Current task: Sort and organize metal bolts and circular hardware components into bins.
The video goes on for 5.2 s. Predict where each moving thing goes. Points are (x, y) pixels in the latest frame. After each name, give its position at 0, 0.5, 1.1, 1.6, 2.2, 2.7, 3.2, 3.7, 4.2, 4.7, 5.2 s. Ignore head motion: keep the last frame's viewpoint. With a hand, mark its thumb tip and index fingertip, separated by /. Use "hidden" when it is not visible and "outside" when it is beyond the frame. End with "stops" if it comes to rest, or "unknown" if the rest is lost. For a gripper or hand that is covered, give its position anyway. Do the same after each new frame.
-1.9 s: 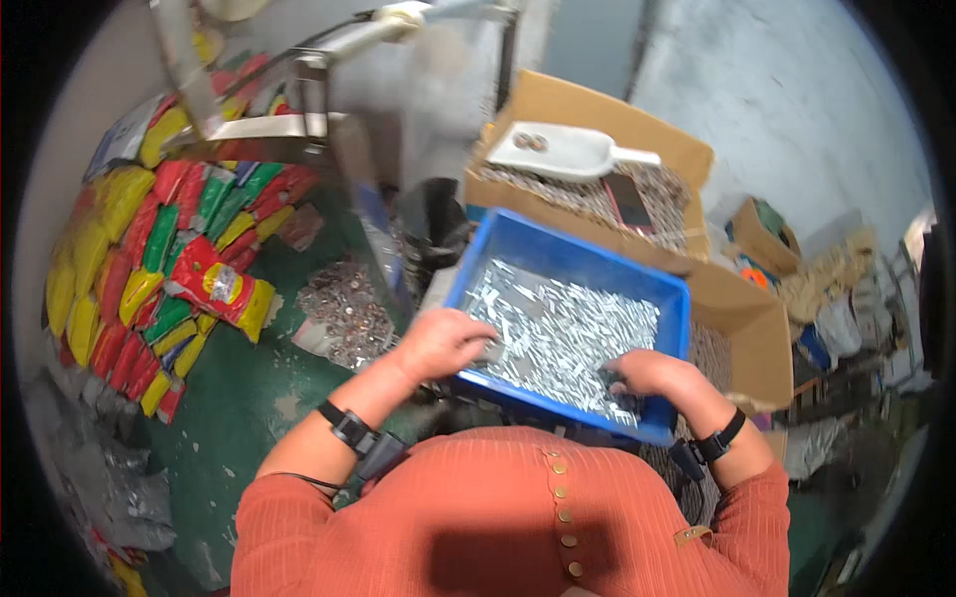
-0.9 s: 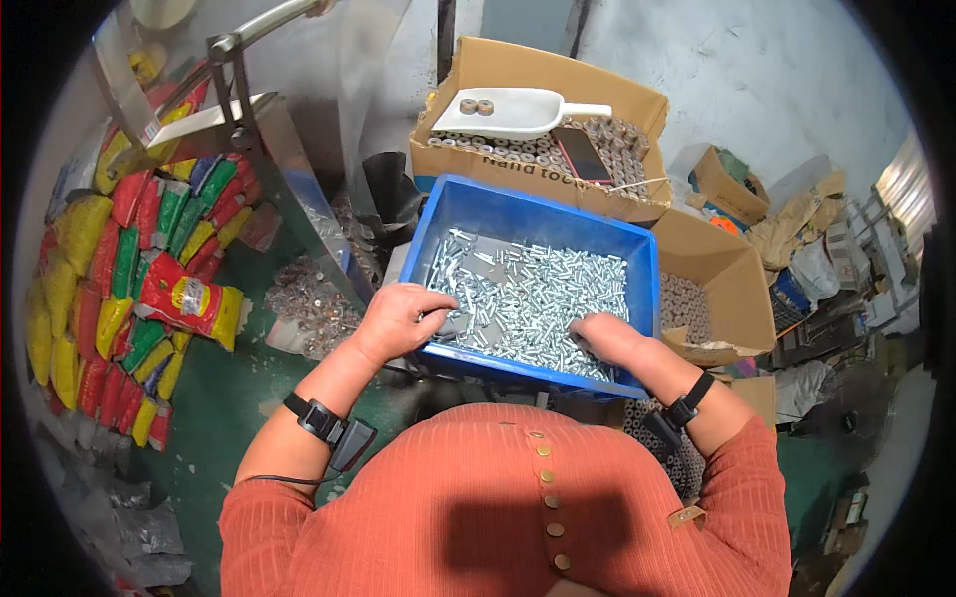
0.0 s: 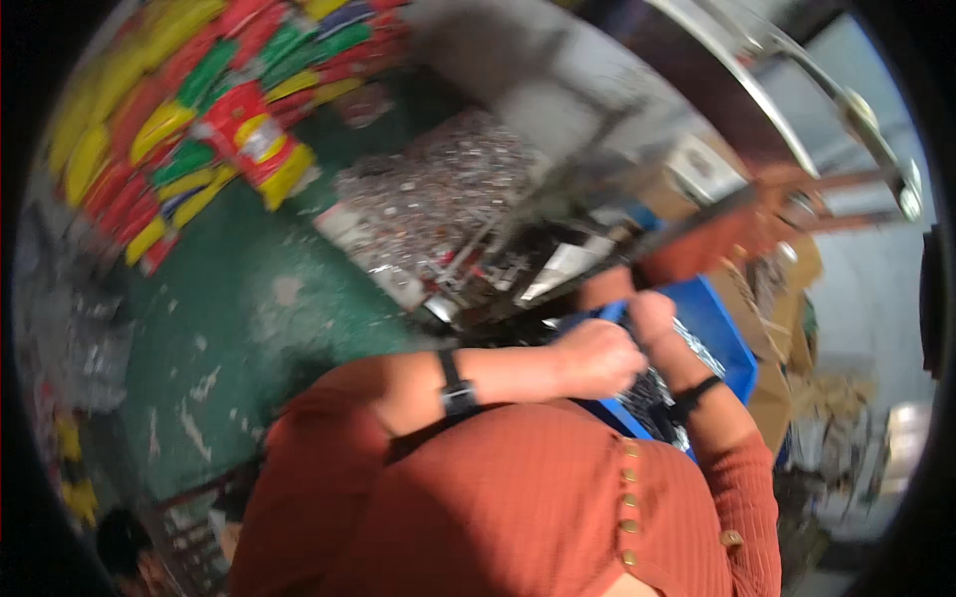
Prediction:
small round metal roller: (707, 171) (707, 171) (707, 171) (707, 171) (707, 171) (707, 171) (707, 171) (693, 155) (682, 183) hidden hidden
left hand: (626, 376)/(632, 372) (633, 381)/(632, 375) (617, 377)/(626, 373) (596, 329)/(604, 327) (608, 356)/(615, 354) (611, 367)/(619, 362) (613, 376)/(626, 372) (612, 378)/(627, 372) (611, 376)/(622, 370) (613, 362)/(621, 357) (607, 352)/(613, 347)
right hand: (636, 310)/(636, 312) (647, 301)/(650, 299) (689, 248)/(686, 235) (684, 507)/(688, 503) (651, 511)/(656, 508) (790, 321)/(789, 310) (766, 283)/(771, 277) (708, 172)/(710, 160) (680, 183)/(677, 179) (664, 402)/(663, 378) (656, 413)/(648, 413)

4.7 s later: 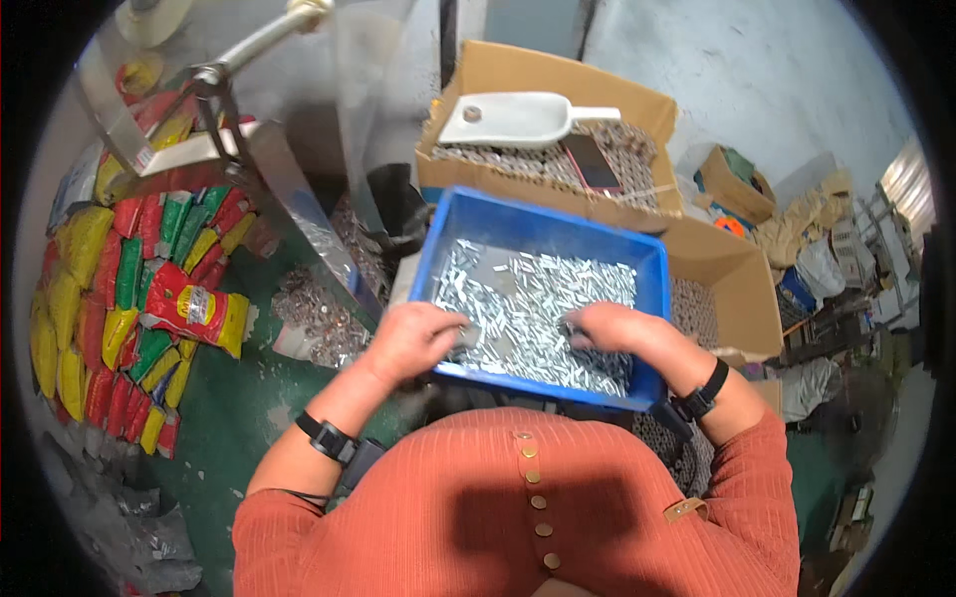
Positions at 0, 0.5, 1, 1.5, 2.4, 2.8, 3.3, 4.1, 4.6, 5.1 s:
left hand: (457, 331)/(464, 323) (448, 326)/(455, 318) (452, 325)/(460, 318) (465, 331)/(471, 323) (467, 342)/(473, 335) (435, 317)/(444, 311) (442, 326)/(449, 320) (458, 341)/(466, 332) (463, 341)/(472, 331) (468, 351)/(484, 331)
right hand: (572, 337)/(561, 315) (584, 351)/(580, 355) (589, 359)/(587, 355) (506, 282)/(512, 282) (468, 197)/(473, 185) (715, 375)/(710, 372) (674, 448)/(672, 451) (631, 160)/(619, 150) (637, 154)/(631, 151) (492, 113)/(490, 111)

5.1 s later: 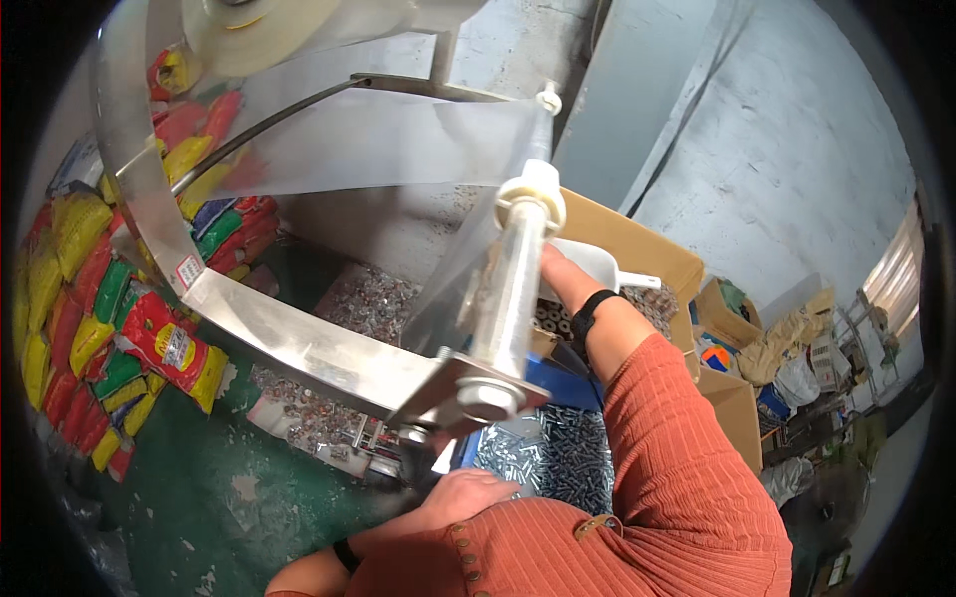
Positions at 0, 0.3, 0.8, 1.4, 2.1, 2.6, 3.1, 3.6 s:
white plastic scoop: (590, 266) (590, 266) (590, 266) (590, 266) (544, 264) (553, 268) (762, 383) (736, 552)
left hand: (499, 503)/(514, 486) (491, 500)/(500, 487) (488, 486)/(494, 477) (547, 367)/(541, 359) (520, 299)/(535, 270) (530, 282)/(526, 274) (707, 401)/(726, 400) (709, 463)/(720, 456)
right hand: (506, 248)/(503, 244) (470, 280)/(469, 268) (549, 398)/(540, 376) (659, 536)/(662, 523) (650, 596)/(654, 589) (651, 585)/(654, 575) (715, 557)/(702, 545) outside

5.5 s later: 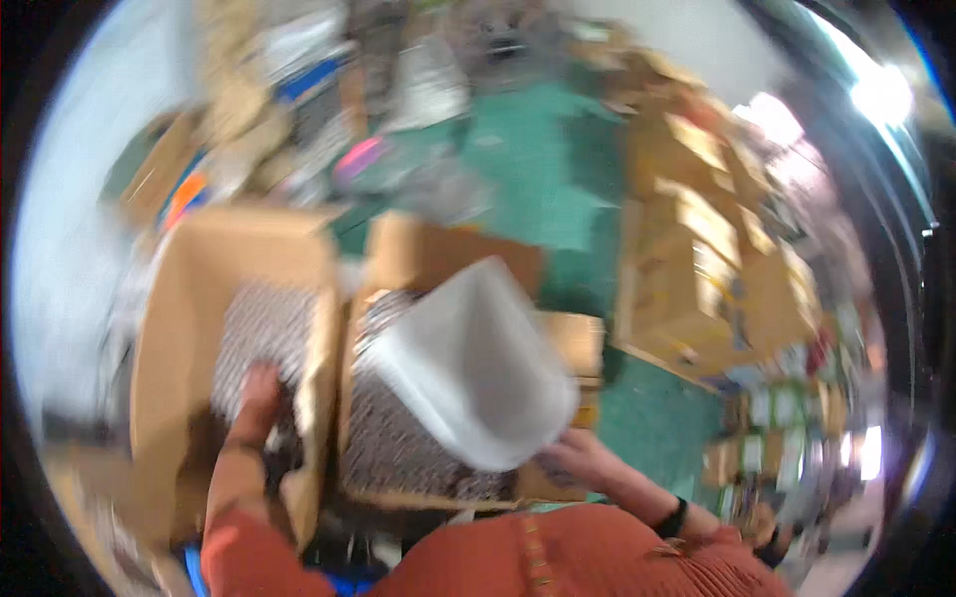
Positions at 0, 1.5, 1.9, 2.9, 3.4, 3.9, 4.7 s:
white plastic scoop: (475, 366) (524, 392) (499, 386) (483, 398) (481, 402) (458, 400) (441, 418)
first handful of copper-sided rollers: hidden hidden hidden (286, 357) (276, 360) (219, 354) (459, 443)
left hand: (259, 404)/(252, 377) (381, 333)/(385, 305) (278, 397)/(276, 389) (287, 366)/(291, 355) (287, 374)/(274, 355) (252, 347)/(246, 344) (273, 336)/(267, 336)
right hand: (534, 447)/(528, 453) (538, 476)/(527, 474) (547, 478)/(541, 483) (530, 482)/(532, 486) (526, 479)/(527, 491) (516, 479)/(514, 483) (500, 487)/(498, 494)

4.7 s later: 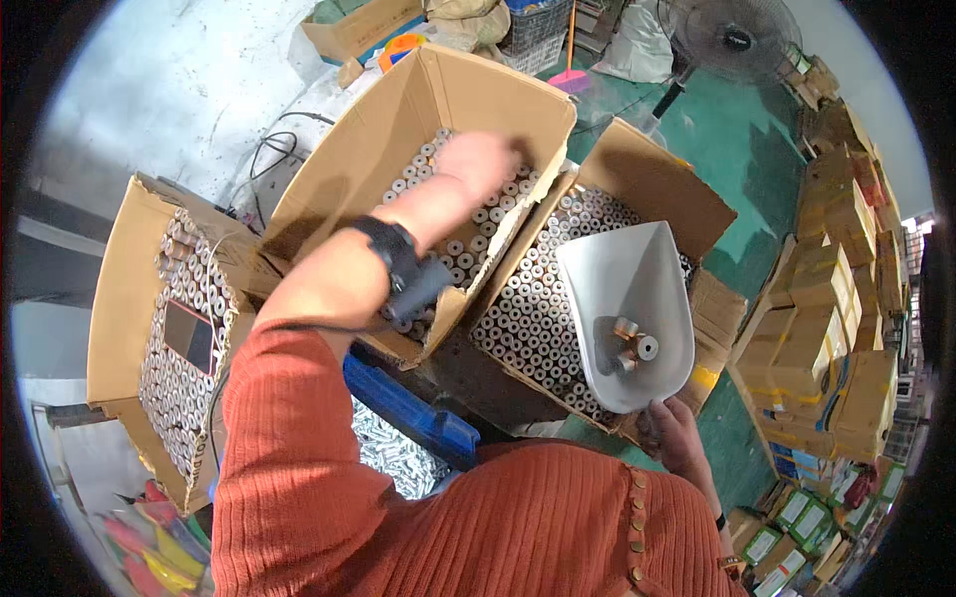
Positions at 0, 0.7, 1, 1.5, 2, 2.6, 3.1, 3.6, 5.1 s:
white plastic scoop: (627, 315) (621, 308) (631, 308) (635, 309) (635, 302) (616, 297) (628, 316) (635, 310) (622, 298)
second handful of copper-sided rollers: hidden hidden hidden (460, 226) (449, 197) (623, 309) (618, 323) (624, 315) (615, 305)
left hand: (503, 180)/(491, 180) (400, 268)/(417, 230) (444, 280)/(464, 239) (438, 247)/(447, 236) (435, 214)/(446, 201) (596, 318)/(627, 317) (423, 205)/(410, 176) (458, 229)/(434, 191) (469, 123)/(460, 118)

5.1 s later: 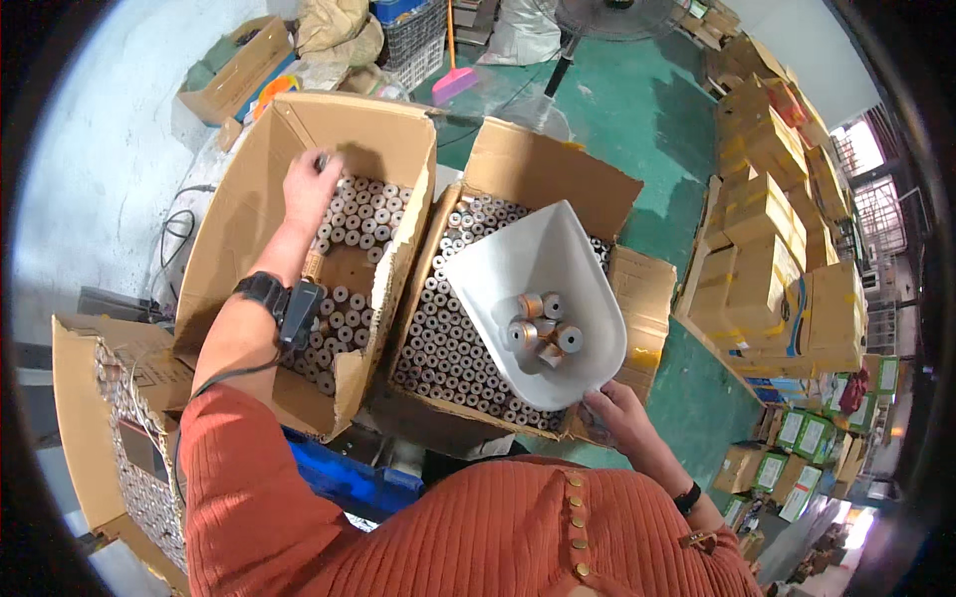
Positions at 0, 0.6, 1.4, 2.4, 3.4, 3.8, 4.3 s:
white plastic scoop: (538, 306) (555, 323) (558, 323) (543, 325) (544, 313) (547, 336) (551, 335)
first handful of copper-sided rollers: (556, 340) (567, 351) (571, 357) (557, 364) (558, 378) stops
second handful of copper-sided rollers: (532, 315) (538, 322) (546, 331) (538, 334) (535, 343) (533, 347) (539, 341)
third handful of copper-sided rollers: hidden hidden (303, 254) (346, 255) (564, 338) (567, 325) (569, 320)
left hand: (343, 165)/(336, 161) (553, 294)/(547, 283) (331, 260)/(301, 237) (361, 258)/(345, 250) (571, 368)/(586, 334) (329, 286)/(342, 254) (335, 328)/(360, 289)
right hand: (588, 391)/(579, 398) (599, 394)/(594, 403) (598, 402)/(595, 408) (590, 410)/(580, 413) (592, 401)/(588, 411) (596, 415)/(592, 424) (596, 410)/(592, 417)

